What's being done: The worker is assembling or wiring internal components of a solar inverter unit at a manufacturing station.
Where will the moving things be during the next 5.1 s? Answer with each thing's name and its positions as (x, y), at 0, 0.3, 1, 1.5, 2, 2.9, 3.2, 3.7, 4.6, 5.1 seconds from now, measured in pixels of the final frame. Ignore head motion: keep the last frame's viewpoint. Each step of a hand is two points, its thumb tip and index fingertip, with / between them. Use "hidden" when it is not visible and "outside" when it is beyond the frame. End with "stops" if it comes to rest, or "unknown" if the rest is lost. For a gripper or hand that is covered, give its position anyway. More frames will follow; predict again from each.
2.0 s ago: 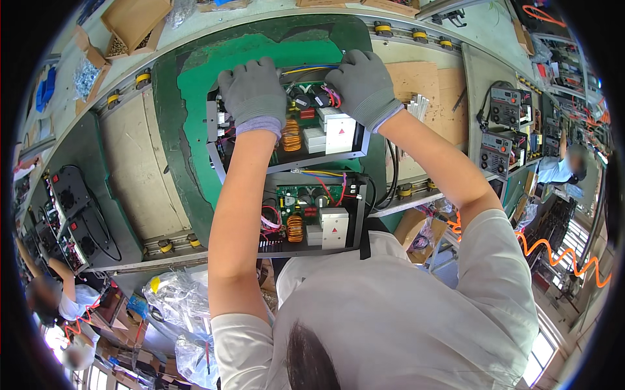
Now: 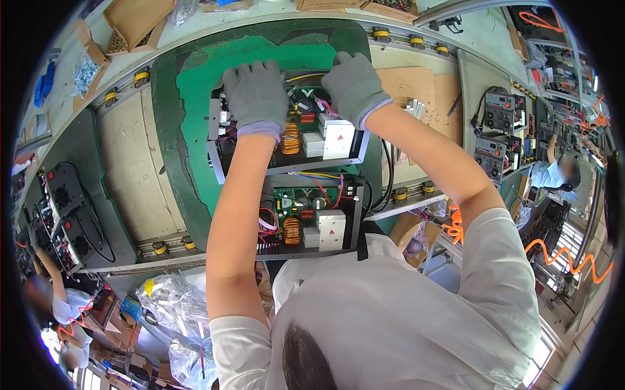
open black inverter chassis: (289, 124) (290, 126) (289, 117) (281, 113) (281, 113) (288, 111) (291, 111) (288, 111) (283, 117) (285, 117)
left hand: (278, 75)/(267, 73) (278, 76)/(269, 73) (265, 72)/(257, 74) (266, 70)/(266, 62) (269, 64)/(267, 58) (249, 49)/(242, 45) (264, 66)/(259, 59) (304, 48)/(302, 40) (326, 62)/(319, 57) (322, 63)/(314, 58)
right hand: (338, 92)/(337, 90) (340, 94)/(340, 93) (332, 65)/(330, 59) (312, 57)/(303, 52) (305, 42)/(303, 36) (326, 68)/(327, 57) (331, 75)/(337, 52) (334, 78)/(342, 66) (343, 75)/(348, 69) (343, 76)/(348, 70)

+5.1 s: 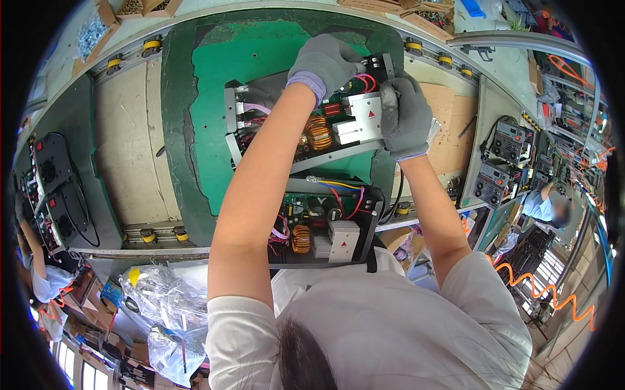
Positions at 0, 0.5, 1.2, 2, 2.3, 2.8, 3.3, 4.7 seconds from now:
open black inverter chassis: (311, 117) (310, 117) (311, 116) (315, 113) (316, 112) (314, 110) (309, 99) (311, 96)
left hand: (360, 67)/(351, 59) (365, 63)/(355, 58) (361, 64)/(357, 60) (348, 73)/(346, 61) (346, 68)/(344, 60) (341, 65)/(341, 57) (351, 62)/(350, 51) (362, 63)/(361, 54)

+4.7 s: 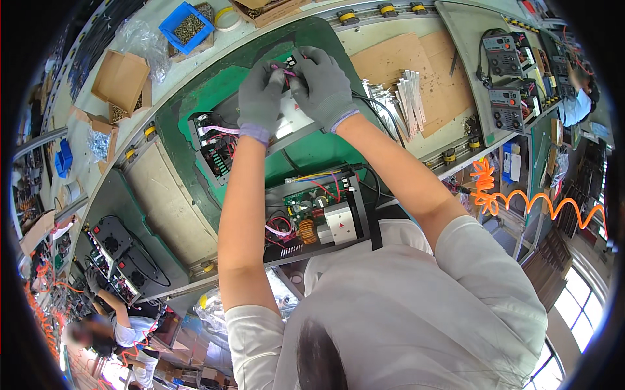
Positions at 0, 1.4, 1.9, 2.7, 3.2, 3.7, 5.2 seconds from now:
left hand: (282, 71)/(281, 63) (280, 66)/(281, 59) (281, 64)/(280, 60) (282, 71)/(280, 66) (285, 68)/(282, 63) (284, 122)/(282, 108) (305, 161)/(314, 161)
right hand: (298, 80)/(298, 56) (302, 78)/(306, 65) (294, 77)/(301, 62) (302, 78)/(314, 57) (303, 75)/(311, 58) (333, 113)/(335, 98) (350, 172)/(345, 162)

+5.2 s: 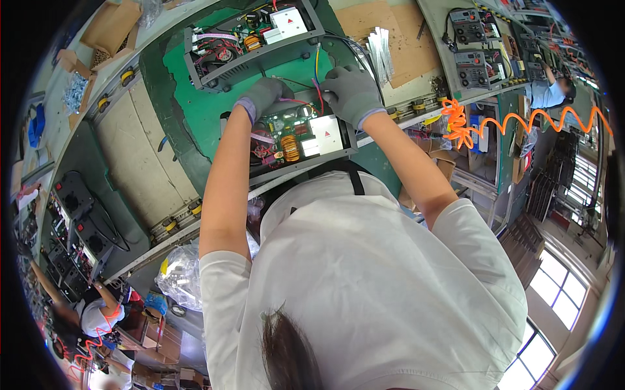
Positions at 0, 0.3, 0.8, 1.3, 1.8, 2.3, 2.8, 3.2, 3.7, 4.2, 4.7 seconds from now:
open black inverter chassis: (289, 136) (289, 136) (286, 142) (288, 151) (290, 156) (289, 160) (287, 163) (288, 163) (288, 163) (290, 164) (282, 148)
left hand: (281, 94)/(289, 97) (294, 95)/(294, 90) (300, 103)/(297, 95) (305, 108)/(299, 104) (308, 117)/(303, 111) (295, 117)/(292, 112) (292, 123)/(291, 111) (292, 124)/(294, 111) (294, 125)/(294, 112) (298, 129)/(294, 116) (284, 102)/(279, 98)
right hand: (328, 92)/(323, 85) (315, 84)/(311, 82) (308, 101)/(311, 95) (318, 116)/(319, 110) (325, 120)/(321, 113) (326, 131)/(330, 128) (324, 132)/(331, 130) (324, 133)/(331, 132) (323, 133)/(332, 132) (326, 134)/(330, 132) (303, 101)/(303, 93)

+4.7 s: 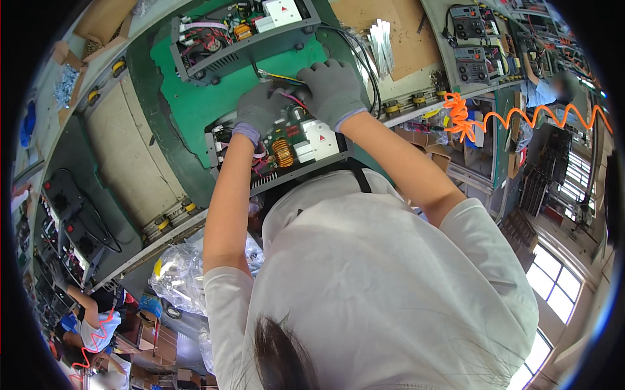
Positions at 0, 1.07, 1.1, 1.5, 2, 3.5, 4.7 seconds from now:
left hand: (281, 92)/(275, 88) (252, 72)/(248, 72) (255, 74)/(251, 74) (294, 69)/(290, 66) (289, 61)/(292, 57) (315, 87)/(314, 83) (324, 96)/(322, 86)
right hand: (302, 90)/(302, 82) (304, 97)/(306, 88) (308, 98)/(309, 89) (315, 100)/(317, 90) (313, 112)/(305, 103) (329, 101)/(334, 94) (330, 89)/(336, 84)

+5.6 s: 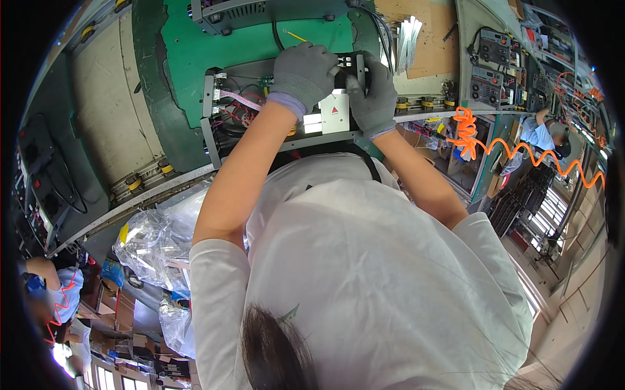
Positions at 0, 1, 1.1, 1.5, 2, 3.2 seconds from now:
left hand: (334, 69)/(330, 64) (285, 57)/(281, 48) (297, 60)/(294, 50) (333, 67)/(331, 59) (319, 64)/(323, 57) (346, 81)/(344, 72)
right hand: (350, 79)/(366, 57) (315, 71)/(322, 57) (329, 77)/(333, 65) (353, 79)/(357, 71) (352, 79)/(355, 71) (372, 69)/(374, 61)

